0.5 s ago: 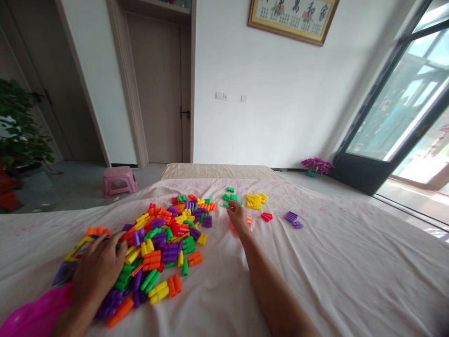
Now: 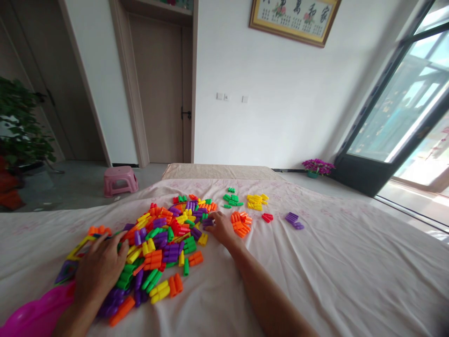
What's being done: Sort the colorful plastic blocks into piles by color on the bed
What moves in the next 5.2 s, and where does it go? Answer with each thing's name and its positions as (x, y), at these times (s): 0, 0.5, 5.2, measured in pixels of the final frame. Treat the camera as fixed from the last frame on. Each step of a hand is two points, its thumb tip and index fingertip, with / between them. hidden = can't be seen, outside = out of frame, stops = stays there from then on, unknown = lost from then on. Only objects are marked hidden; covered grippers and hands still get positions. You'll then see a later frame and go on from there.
purple plastic block: (208, 222) (235, 205) (289, 221)
right hand: (206, 229)/(207, 219) (234, 204)/(234, 202) (220, 227)/(216, 225)

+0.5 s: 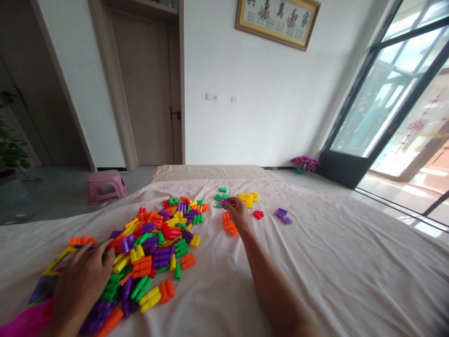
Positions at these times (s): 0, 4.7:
purple plastic block: (226, 204) (277, 217)
right hand: (225, 203)/(225, 201) (212, 227)/(207, 226)

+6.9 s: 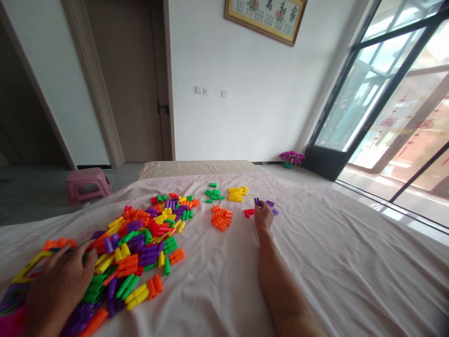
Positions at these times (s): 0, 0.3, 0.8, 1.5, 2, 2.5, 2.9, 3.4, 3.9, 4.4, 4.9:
small purple block: (258, 202) (267, 206) (259, 209) stops
wide green block: (170, 245) (170, 245) (170, 245) (170, 244) (210, 200) (211, 197) (211, 197) hidden hidden hidden hidden
small green block: hidden hidden (205, 203) (205, 203) (205, 203) (205, 203) (205, 203) (194, 211) (202, 202) hidden hidden
right hand: (258, 203)/(259, 201) (268, 208)/(269, 205) (213, 209)/(209, 208) (174, 250)/(174, 239) (211, 203)/(211, 199) (215, 197)/(210, 193) (191, 215)/(189, 211) (198, 213)/(194, 213) (207, 206)/(203, 206) (188, 216)/(190, 211) (193, 215)/(192, 209)

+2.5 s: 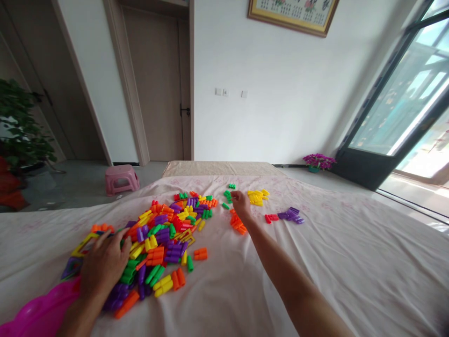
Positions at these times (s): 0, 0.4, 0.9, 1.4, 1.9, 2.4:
small green block: (225, 206) (225, 206) (216, 212) (223, 203) hidden hidden
right hand: (234, 199)/(230, 195) (211, 215)/(208, 211) (218, 213)/(214, 213) (226, 207)/(222, 207) (207, 216)/(209, 211) (213, 215)/(212, 209)

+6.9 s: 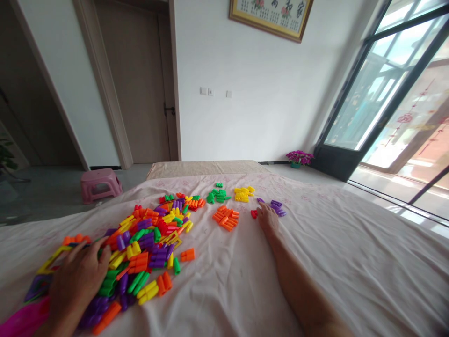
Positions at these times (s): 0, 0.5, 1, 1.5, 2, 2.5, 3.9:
small yellow block: (189, 227) (189, 227) (188, 227) (207, 211) (247, 196) hidden hidden
small yellow block: hidden hidden hidden (186, 225) (186, 225) (186, 225) (229, 205)
right hand: (260, 209)/(259, 204) (245, 209)/(241, 208) (191, 230)/(187, 226) (210, 213)/(209, 212) (248, 197)/(245, 192) (199, 220)/(197, 219) (220, 213)/(214, 212)

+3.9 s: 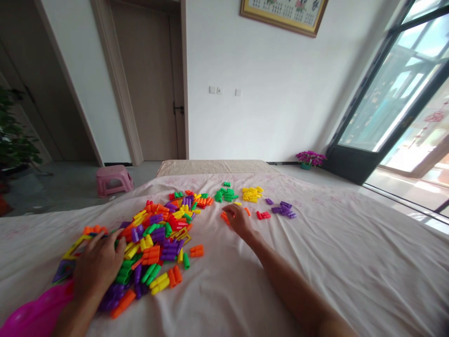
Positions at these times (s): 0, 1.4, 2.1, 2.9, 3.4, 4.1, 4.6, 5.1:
purple two-tube block: hidden hidden hidden (181, 243) (188, 234) (248, 203) (270, 208) (261, 202)
right hand: (228, 212)/(222, 210) (242, 204)/(239, 203) (243, 199)/(242, 199) (181, 251)/(180, 238) (191, 239)/(192, 238) (250, 200)/(250, 202) (277, 209)/(276, 204) (275, 205)/(273, 202)

